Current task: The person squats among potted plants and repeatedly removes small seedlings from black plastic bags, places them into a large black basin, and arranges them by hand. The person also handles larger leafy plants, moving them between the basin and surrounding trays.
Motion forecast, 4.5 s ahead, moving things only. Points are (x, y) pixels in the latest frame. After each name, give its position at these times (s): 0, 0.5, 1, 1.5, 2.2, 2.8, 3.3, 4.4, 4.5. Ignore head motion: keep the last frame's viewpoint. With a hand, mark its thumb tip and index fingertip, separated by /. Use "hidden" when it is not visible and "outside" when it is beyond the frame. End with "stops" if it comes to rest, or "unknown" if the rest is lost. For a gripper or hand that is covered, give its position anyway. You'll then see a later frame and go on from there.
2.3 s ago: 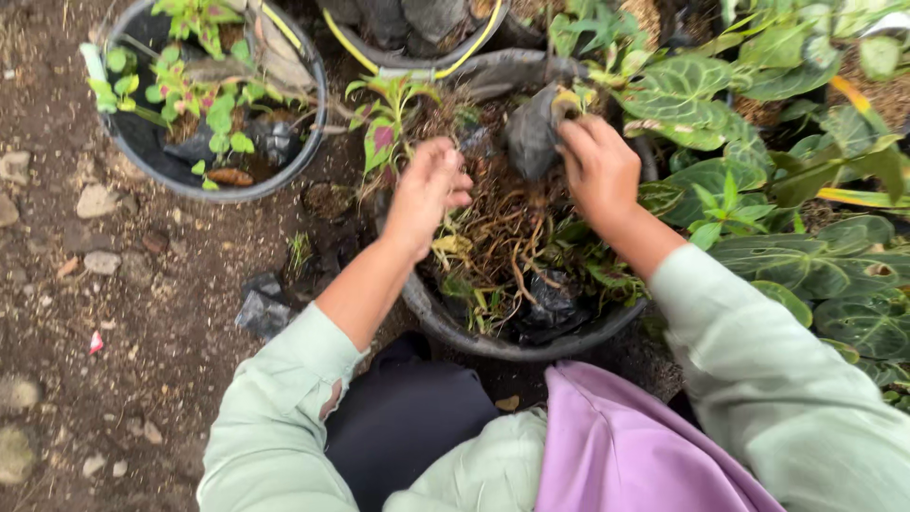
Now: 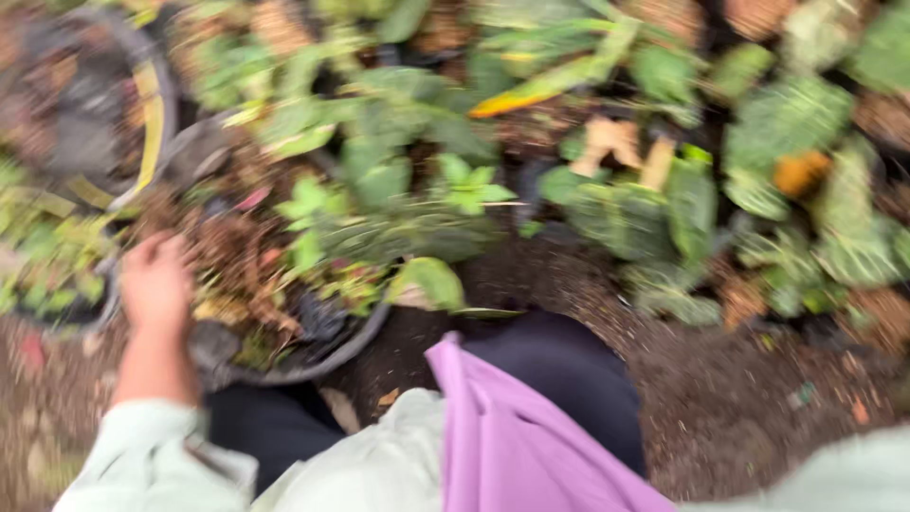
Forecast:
bunch of green and purple cuttings: (346, 282) (346, 282) (346, 282) (346, 282) (384, 258) (339, 276) (329, 295) (224, 335) (224, 335)
small crumpled black seedling bag: hidden hidden hidden hidden (343, 212) (343, 212) (343, 212) (335, 207) (316, 196)
left hand: (177, 235)/(165, 226) (295, 251)/(269, 212) (277, 272)/(282, 261) (290, 240)/(285, 214) (300, 277)/(298, 257) (318, 276)/(327, 239) (327, 310)/(339, 291) (331, 314)/(345, 305) (331, 312)/(345, 305)

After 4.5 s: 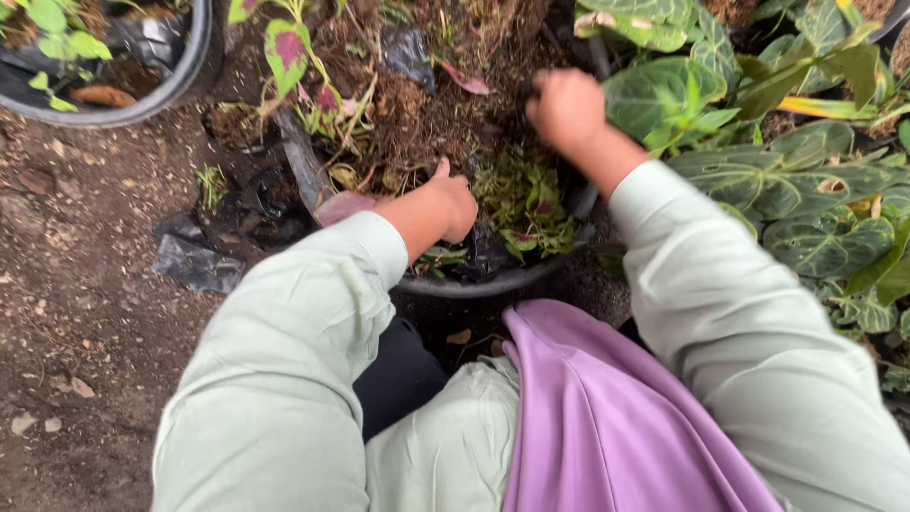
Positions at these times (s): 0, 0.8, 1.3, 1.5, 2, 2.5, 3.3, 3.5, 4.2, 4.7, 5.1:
bunch of green and purple cuttings: (529, 206) (529, 206) (517, 238) (508, 241) (495, 245) (494, 245) (507, 245) (503, 225) stops
small crumpled black seedling bag: (533, 97) outside stops
left hand: (445, 226)/(448, 224) (468, 212)/(516, 188) (484, 230)/(506, 216) (466, 245)/(483, 229) (466, 249)/(480, 231) (466, 245)/(481, 231) (491, 220)/(514, 197) (506, 181)/(519, 161) (439, 107)/(431, 85) (462, 124)/(464, 98) (456, 116)/(448, 100)
right hand: (532, 102)/(536, 90) (545, 199)/(534, 189) (547, 137)/(526, 131) (555, 133)/(545, 133) (559, 142)/(566, 141) (550, 150)/(528, 144) (539, 122)/(534, 80) (532, 84)/(521, 72) (542, 81)/(549, 74) (521, 95)/(515, 84) (555, 104)/(556, 90)

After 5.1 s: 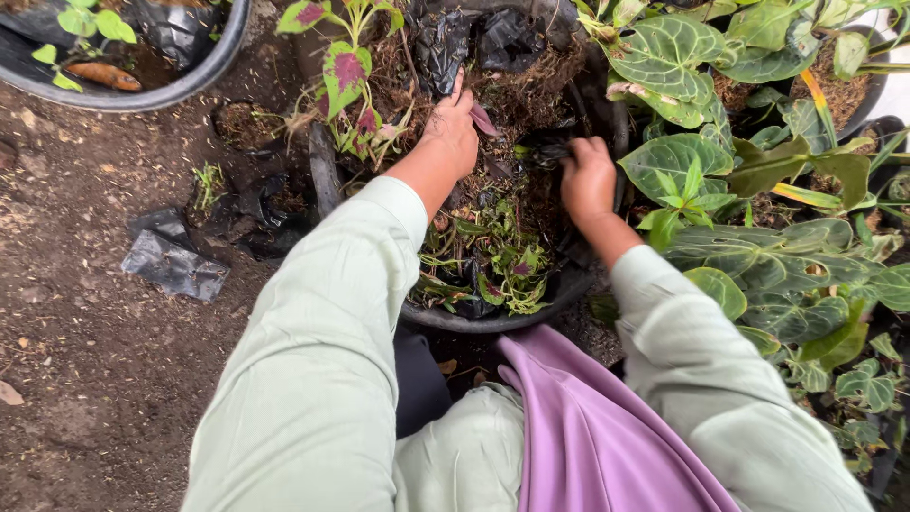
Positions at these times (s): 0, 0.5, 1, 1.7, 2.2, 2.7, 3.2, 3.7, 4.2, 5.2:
bunch of green and purple cuttings: (512, 263) (512, 263) (512, 263) (512, 263) (512, 263) (503, 277) (507, 261) (505, 261) (534, 254) (584, 182)
seedling in black plastic bag: (547, 146) (499, 176) (500, 200) (496, 148) stops
green sprout in black plastic bag: hidden hidden (543, 144) (549, 148) (513, 84) (619, 168) stops
left hand: (468, 150)/(460, 133) (516, 86)/(522, 87) (474, 194)/(499, 184) (442, 202)/(444, 200) (445, 203)/(460, 197) (478, 251)/(455, 210) (440, 236)/(443, 212) (431, 279)/(441, 233) (444, 271)/(457, 218) (420, 278)/(435, 233)
right hand: (565, 155)/(568, 142) (552, 190)/(553, 170) (489, 233)/(474, 206) (527, 158)/(520, 150) (471, 87)/(473, 72) (515, 276)/(503, 252) (513, 207)/(489, 190) (498, 228)/(479, 204) (517, 273)/(493, 255) (505, 182)/(495, 169)

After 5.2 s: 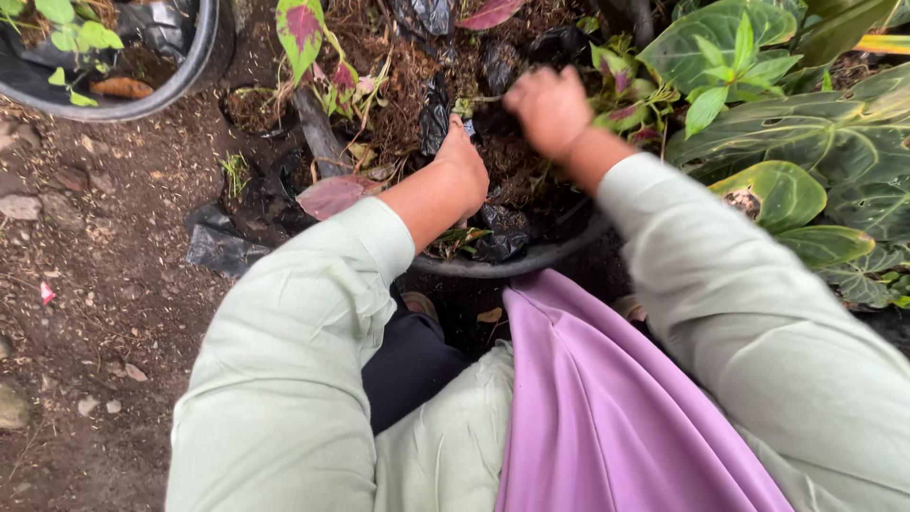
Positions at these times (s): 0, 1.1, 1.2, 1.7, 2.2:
bunch of green and purple cuttings: (619, 88) (509, 14) (499, 8) (464, 21) (464, 21)
left hand: (452, 225)/(463, 178) (512, 210)/(554, 184) (514, 190)/(556, 157) (501, 125)/(500, 94) (502, 123)/(498, 98)
right hand: (527, 108)/(515, 95) (513, 29)/(482, 15) (501, 50)/(477, 35) (545, 167)/(538, 134) (521, 177)/(534, 145)

